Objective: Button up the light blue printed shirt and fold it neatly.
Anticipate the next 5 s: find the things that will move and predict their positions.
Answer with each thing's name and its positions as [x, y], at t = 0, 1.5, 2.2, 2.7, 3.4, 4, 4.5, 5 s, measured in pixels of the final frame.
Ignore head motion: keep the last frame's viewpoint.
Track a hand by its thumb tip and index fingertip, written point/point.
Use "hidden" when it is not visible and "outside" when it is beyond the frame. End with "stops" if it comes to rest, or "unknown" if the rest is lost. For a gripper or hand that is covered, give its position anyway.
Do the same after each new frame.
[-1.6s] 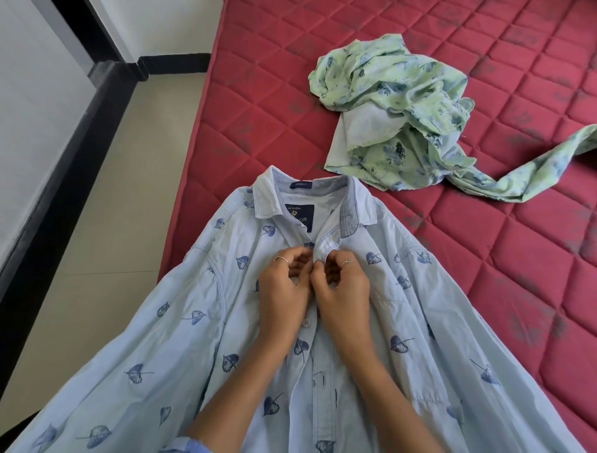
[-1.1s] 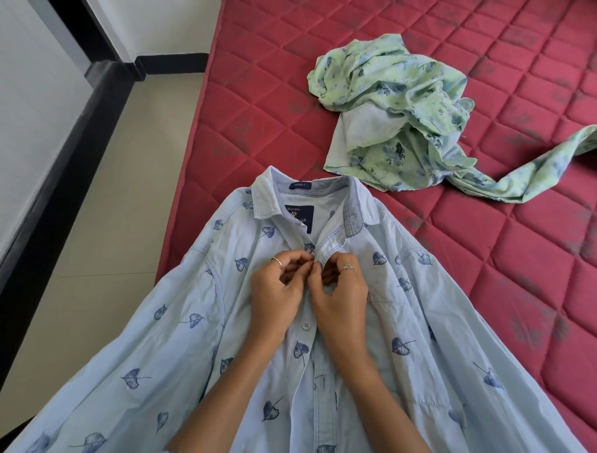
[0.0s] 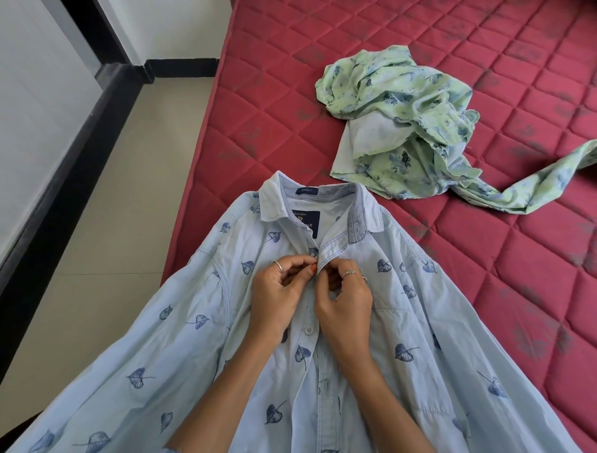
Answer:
light blue leaf-print shirt: [309, 355] [313, 351] [308, 361] [308, 380] [325, 350] [337, 369] [332, 371] [339, 369]
left hand: [310, 267]/[316, 257] [311, 258]/[302, 256] [294, 316]/[307, 303] [298, 326]/[302, 317] [309, 331]/[311, 335] [319, 329]/[326, 330] [319, 333]/[331, 328] [332, 332]/[350, 329]
right hand: [323, 271]/[320, 270] [323, 265]/[322, 265] [312, 332]/[323, 313] [308, 340]/[325, 316] [348, 334]/[352, 345] [352, 356]/[340, 339] [351, 354]/[351, 349] [362, 345]/[344, 343]

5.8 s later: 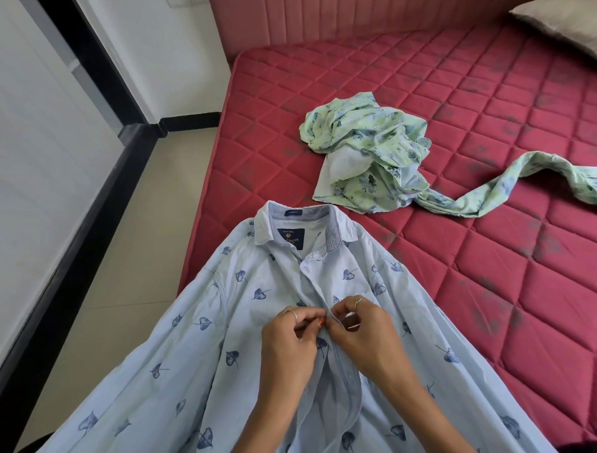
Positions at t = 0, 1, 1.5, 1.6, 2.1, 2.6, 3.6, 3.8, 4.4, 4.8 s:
light blue leaf-print shirt: [320, 346] [316, 348] [319, 352] [319, 350] [304, 357] [311, 398] [274, 394] [271, 400] [318, 432] [325, 446]
left hand: [317, 320]/[330, 312] [316, 315]/[326, 312] [311, 305]/[312, 306] [312, 303]/[310, 300] [308, 300]/[303, 294] [307, 373]/[317, 385] [344, 383]/[343, 384] [333, 382]/[335, 389] [300, 383]/[307, 375] [313, 392]/[317, 384]
right hand: [329, 318]/[330, 319] [324, 312]/[323, 316] [320, 312]/[319, 316] [321, 308]/[320, 312] [318, 321]/[331, 327] [331, 372]/[349, 397] [346, 373]/[342, 384] [341, 371]/[339, 385] [348, 395]/[348, 398] [331, 395]/[322, 407]

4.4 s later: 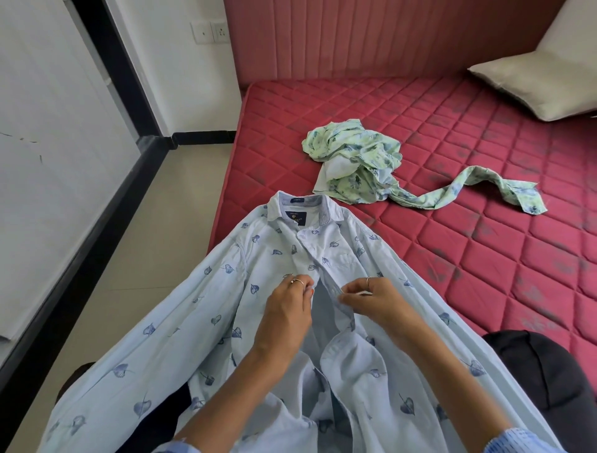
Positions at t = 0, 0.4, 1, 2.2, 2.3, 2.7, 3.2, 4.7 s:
left hand: [309, 283]/[313, 282] [318, 288]/[320, 285] [321, 287]/[329, 286] [324, 293]/[325, 289] [324, 293]/[326, 289] [322, 292]/[326, 287] [320, 293]/[326, 285] [315, 282]/[314, 275]
right hand: [339, 298]/[339, 299] [328, 293]/[322, 298] [326, 297]/[327, 301] [326, 297]/[329, 297] [327, 295]/[330, 297] [328, 290]/[331, 289] [334, 286]/[326, 296] [321, 292]/[328, 290]

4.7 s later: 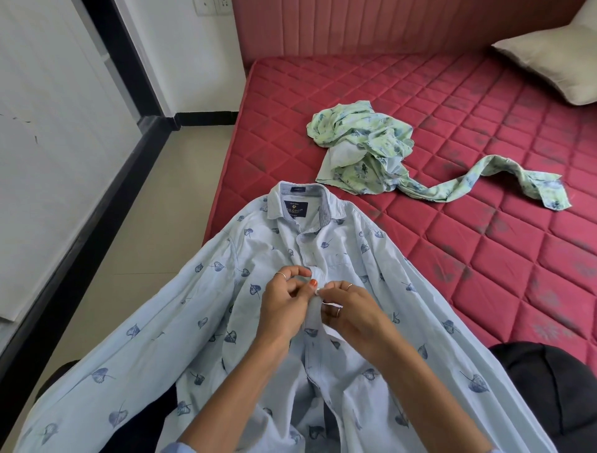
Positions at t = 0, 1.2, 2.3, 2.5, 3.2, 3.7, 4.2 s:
light blue leaf-print shirt: [312, 322] [300, 311] [300, 329] [300, 329] [326, 348] [320, 366] [321, 360]
left hand: [312, 282]/[310, 274] [304, 338]/[311, 332] [336, 348]/[346, 345] [344, 352]/[349, 347] [319, 338]/[328, 338] [319, 341]/[325, 335] [320, 337]/[315, 332]
right hand: [317, 293]/[325, 292] [314, 356]/[316, 347] [358, 353]/[354, 358] [359, 355]/[353, 356] [338, 337]/[343, 346] [327, 343]/[330, 347] [337, 334]/[320, 352]

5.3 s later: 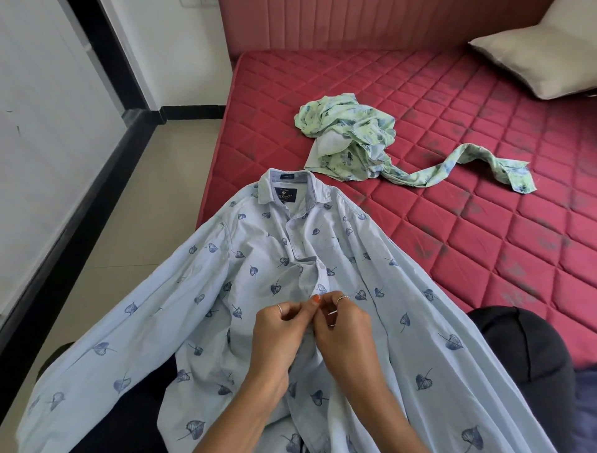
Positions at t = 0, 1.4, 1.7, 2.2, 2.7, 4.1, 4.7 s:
light blue leaf-print shirt: [294, 295] [318, 313] [307, 322] [324, 323] [285, 308] [289, 310] [290, 315]
left hand: [317, 293]/[324, 310] [318, 284]/[327, 297] [331, 271]/[331, 287] [326, 304]/[326, 311] [304, 350]/[325, 315] [339, 358]/[348, 338] [347, 354]/[349, 344]
right hand: [316, 303]/[310, 309] [327, 298]/[321, 302] [316, 309]/[338, 310] [326, 327]/[321, 331] [330, 358]/[319, 321] [367, 373]/[357, 333] [365, 361]/[370, 367]

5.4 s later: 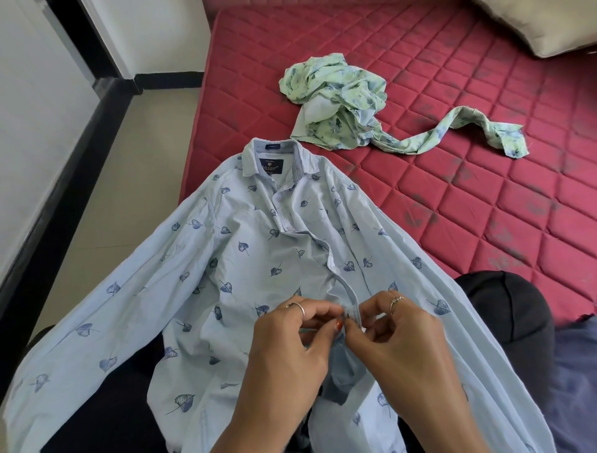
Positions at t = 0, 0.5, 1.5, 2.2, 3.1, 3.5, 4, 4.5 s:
light blue leaf-print shirt: [273, 291] [273, 288] [273, 288] [259, 286] [297, 265] [301, 263] [295, 270] [301, 269]
left hand: [337, 320]/[352, 312] [334, 311]/[344, 301] [328, 286]/[342, 299] [320, 257]/[327, 287] [317, 174]/[311, 188] [308, 212]/[297, 205] [291, 252]/[288, 242] [295, 253]/[298, 250]
right hand: [340, 324]/[357, 328] [336, 317]/[340, 321] [331, 297]/[331, 305] [322, 284]/[322, 288] [343, 263]/[359, 288] [338, 265]/[340, 257] [313, 273]/[326, 250] [341, 248]/[343, 257]

